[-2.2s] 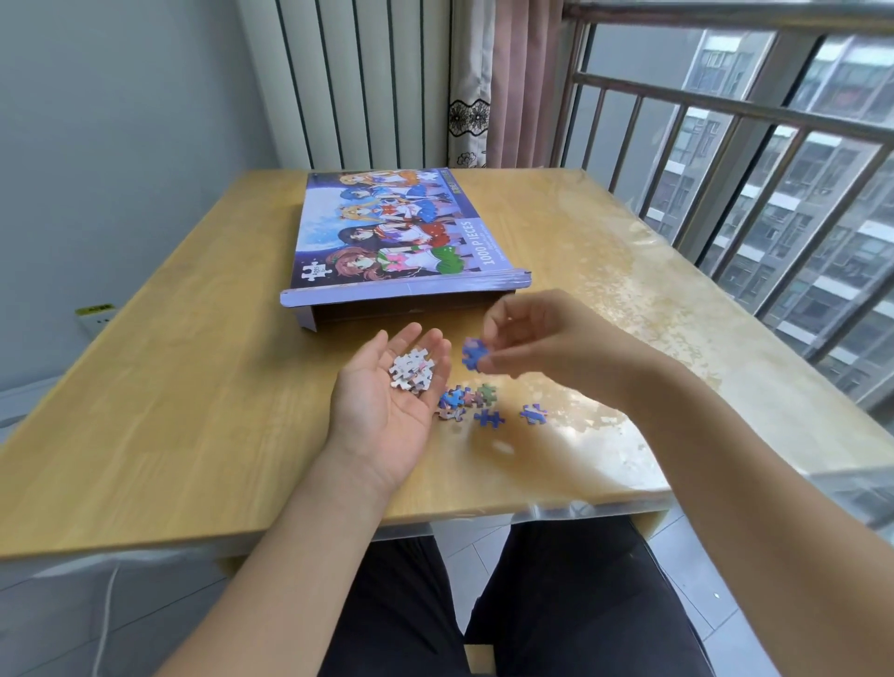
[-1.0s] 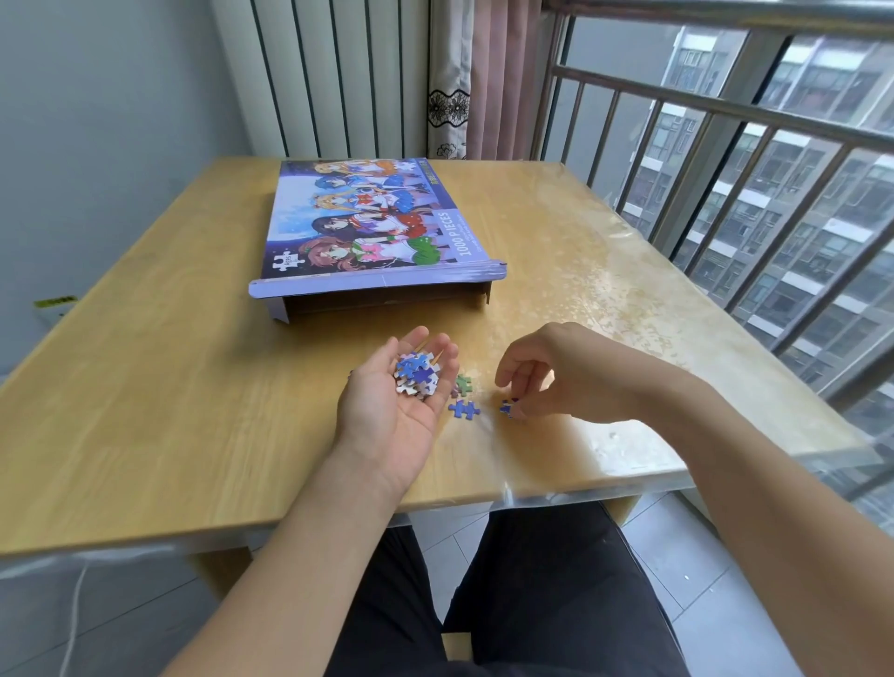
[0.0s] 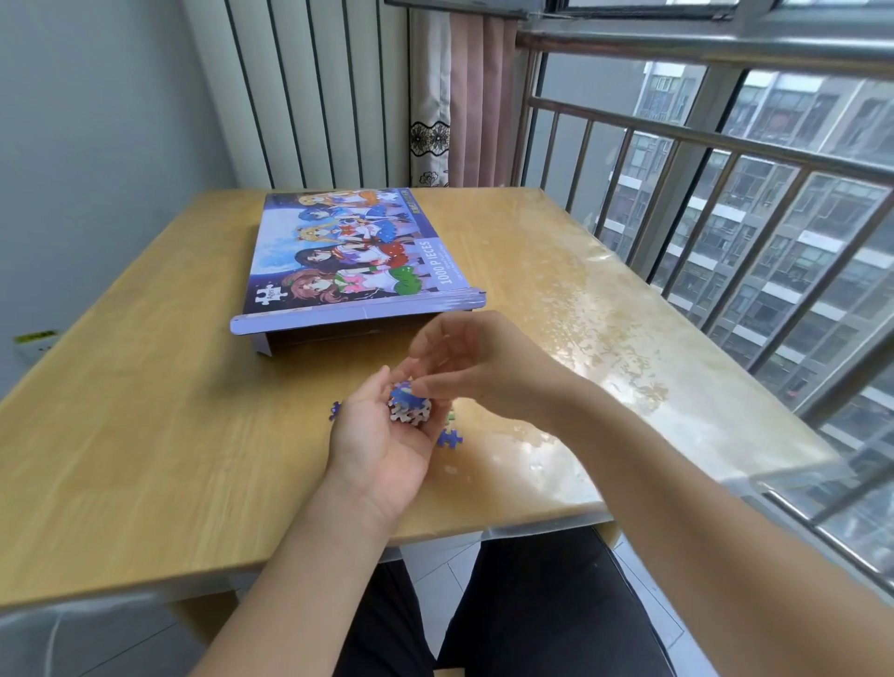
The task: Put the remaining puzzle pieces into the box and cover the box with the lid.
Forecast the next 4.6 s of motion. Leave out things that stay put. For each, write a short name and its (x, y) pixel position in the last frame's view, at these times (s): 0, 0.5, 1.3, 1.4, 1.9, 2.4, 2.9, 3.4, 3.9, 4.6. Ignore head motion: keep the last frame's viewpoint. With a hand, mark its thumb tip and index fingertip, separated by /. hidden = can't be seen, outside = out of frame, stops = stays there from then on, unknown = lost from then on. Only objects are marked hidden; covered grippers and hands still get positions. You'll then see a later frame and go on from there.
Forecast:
handful of puzzle pieces: (409, 405) (316, 404) (342, 401) (333, 400) (342, 401) (358, 406) (371, 400) (372, 395) (339, 411) (346, 410)
light blue puzzle piece: hidden (406, 419) (340, 388) (331, 387) (341, 392) (346, 409) (360, 404) (362, 398) hidden hidden
green puzzle piece: (450, 416) (450, 416) (450, 416) (450, 416) (450, 416) (448, 421) (447, 427) (445, 433) (335, 415) (344, 415)
left hand: (390, 370)/(425, 359) (294, 375)/(329, 362) (326, 375)/(351, 363) (321, 375)/(345, 363) (319, 373)/(357, 362) (354, 378)/(374, 364) (361, 372)/(387, 361) (361, 367)/(389, 358) (323, 383)/(353, 370) (325, 380)/(361, 368)
right hand: (421, 395)/(422, 365) (394, 442)/(395, 408) (379, 389)/(386, 350) (436, 453)/(414, 408) (438, 460)/(423, 419) (444, 453)/(438, 427) (444, 449)/(437, 433) (453, 448)/(438, 427) (466, 453)/(452, 418) (456, 441)/(446, 424)

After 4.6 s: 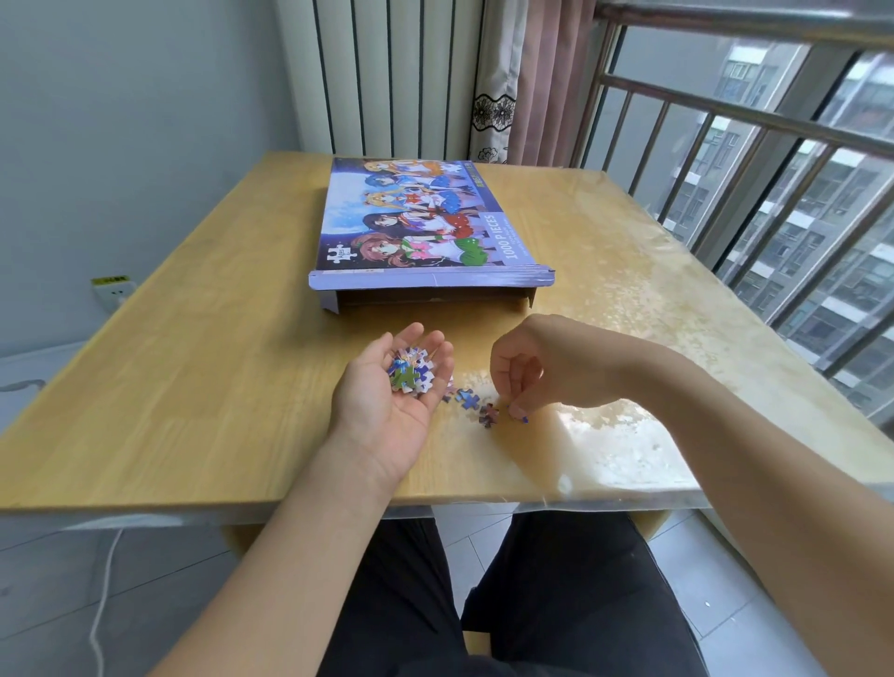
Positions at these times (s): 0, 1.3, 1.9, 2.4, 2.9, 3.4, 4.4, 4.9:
handful of puzzle pieces: (411, 371) (426, 374) (428, 374) (429, 372) (432, 373) (401, 371) stops
green puzzle piece: (404, 377) (420, 381) (422, 381) (423, 379) (425, 380) (394, 381) stops
blue puzzle piece: (522, 417) (513, 409) (515, 406) (517, 406) (516, 406) (389, 367) stops
left hand: (394, 340)/(428, 332) (410, 342)/(443, 335) (412, 342)/(444, 335) (414, 340)/(446, 334) (417, 339)/(449, 334) (403, 346)/(415, 336) (383, 342)/(414, 333) (384, 341)/(415, 333)
right hand: (515, 413)/(509, 394) (519, 427)/(496, 392) (518, 426)/(511, 398) (518, 426)/(498, 395) (519, 425)/(505, 406) (466, 380)/(467, 349) (486, 435)/(485, 404) (491, 430)/(467, 404)

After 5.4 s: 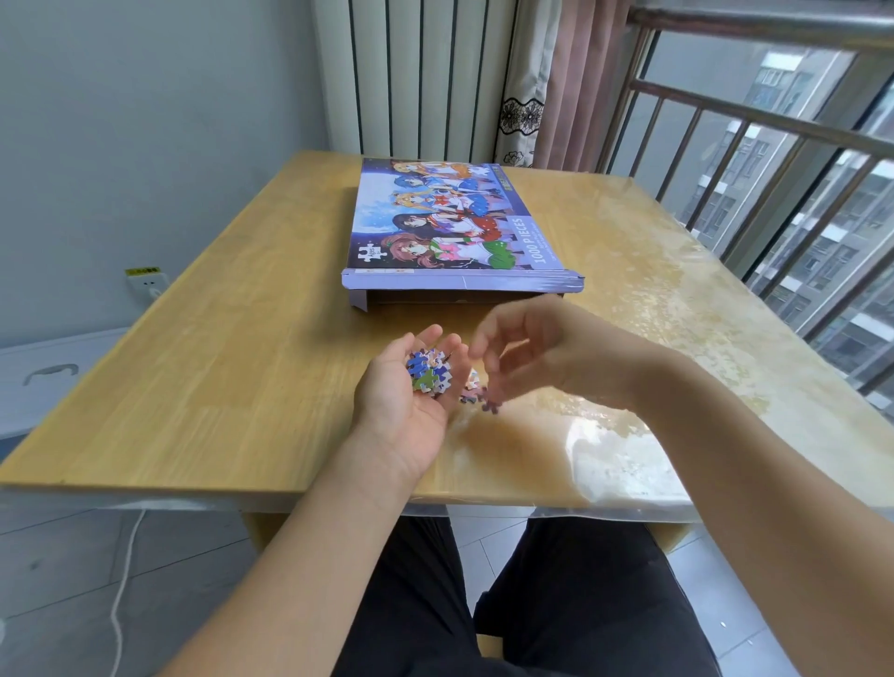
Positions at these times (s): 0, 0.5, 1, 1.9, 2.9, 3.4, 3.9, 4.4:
handful of puzzle pieces: (429, 371) (395, 362) (391, 362) (400, 362) (378, 357) (388, 357) (396, 358) (376, 357)
green puzzle piece: (423, 381) (390, 371) (385, 370) (396, 372) (374, 366) (382, 367) (391, 368) (371, 366)
blue puzzle piece: (494, 401) (494, 401) (487, 403) (435, 348) hidden hidden hidden hidden
white and blue puzzle piece: (472, 378) (472, 378) (472, 378) (472, 378) (460, 371) (467, 377) (450, 302) hidden
left hand: (416, 339)/(446, 334) (375, 336)/(412, 326) (370, 332)/(405, 325) (378, 333)/(414, 324) (358, 333)/(392, 321) (368, 331)/(402, 321) (377, 330)/(411, 322) (371, 330)/(390, 321)
right hand: (497, 401)/(477, 366) (494, 416)/(490, 381) (491, 419)/(486, 399) (444, 358)/(444, 335) (456, 400)/(441, 358) (461, 401)/(448, 380) (450, 330)/(446, 303) (466, 405)/(460, 381)

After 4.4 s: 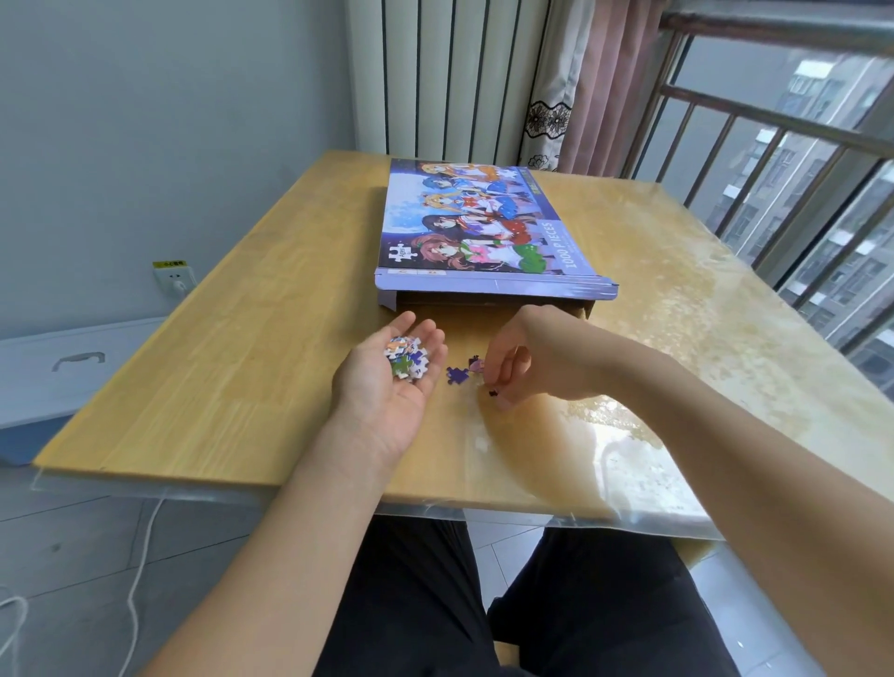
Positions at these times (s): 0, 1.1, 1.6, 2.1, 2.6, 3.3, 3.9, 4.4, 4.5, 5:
purple jigsaw puzzle box: (474, 226) (474, 226) (474, 226) (474, 226) (474, 226) (474, 226) (474, 226) (471, 218) (471, 215) (492, 175)
handful of puzzle pieces: (407, 357) (407, 355) (400, 355) (402, 356) (404, 356) (395, 359) (406, 359) (448, 342) (460, 320) hidden
green puzzle piece: (401, 366) (401, 365) (394, 365) (396, 364) (399, 365) (391, 374) (402, 376) (442, 356) (454, 334) hidden
pink puzzle piece: (496, 394) (406, 336) hidden hidden hidden hidden hidden hidden hidden hidden
pink and purple puzzle piece: (476, 366) (476, 366) (476, 362) (476, 364) (464, 340) (408, 347) (417, 346) hidden hidden hidden
dark blue puzzle piece: (457, 375) (457, 375) (457, 375) (457, 375) (457, 375) (457, 372) (448, 343) hidden hidden hidden
left hand: (402, 330)/(422, 321) (394, 331)/(422, 321) (379, 329)/(416, 320) (382, 328)/(419, 320) (385, 325)/(420, 320) (375, 329)/(413, 320) (385, 327)/(421, 321) (442, 316)/(461, 307) (454, 296)/(472, 285) (475, 155)/(481, 156)
right hand: (496, 409)/(490, 385) (463, 342)/(464, 325) (470, 378)/(472, 357) (473, 382)/(468, 352) (467, 348)/(463, 321) (455, 389)/(452, 372) (451, 349)/(458, 323) (548, 275)/(539, 270) (553, 241)/(541, 249) (585, 98)/(580, 120)

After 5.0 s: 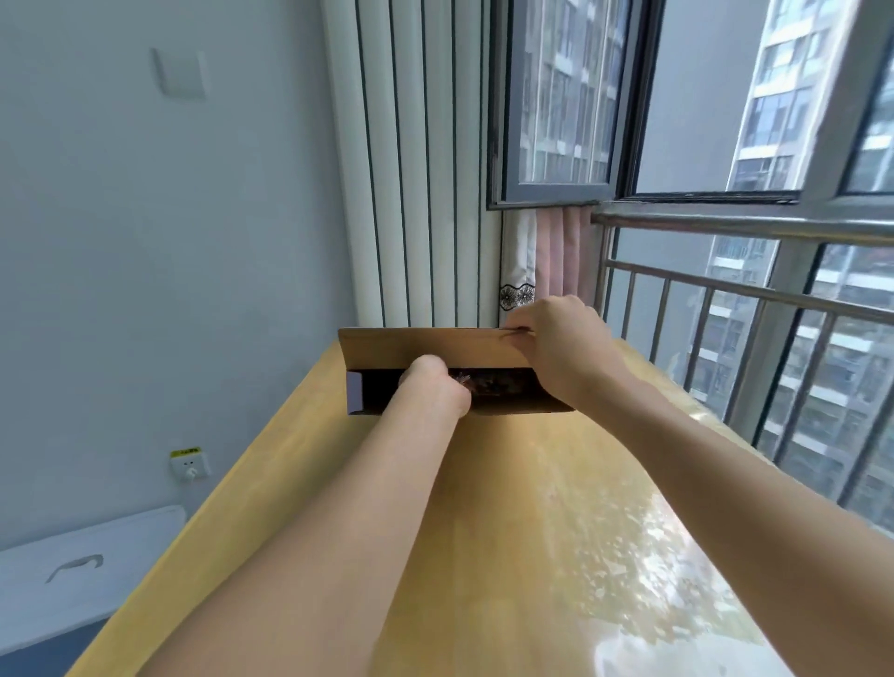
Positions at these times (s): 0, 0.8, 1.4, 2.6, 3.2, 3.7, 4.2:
purple jigsaw puzzle box: (458, 380) (470, 325) (479, 331) (495, 317) stops
left hand: (442, 367)/(449, 364) (444, 316)/(442, 293) (426, 293)/(377, 244) (362, 161)/(372, 144) (378, 177)/(379, 171) (386, 181)/(384, 176) (385, 190)/(391, 177)
right hand: (514, 331)/(514, 346) (540, 230)/(519, 248) (558, 231)/(546, 244) (672, 119)/(633, 113) (613, 164)/(623, 176) (629, 187)/(633, 171) (637, 182)/(637, 171)

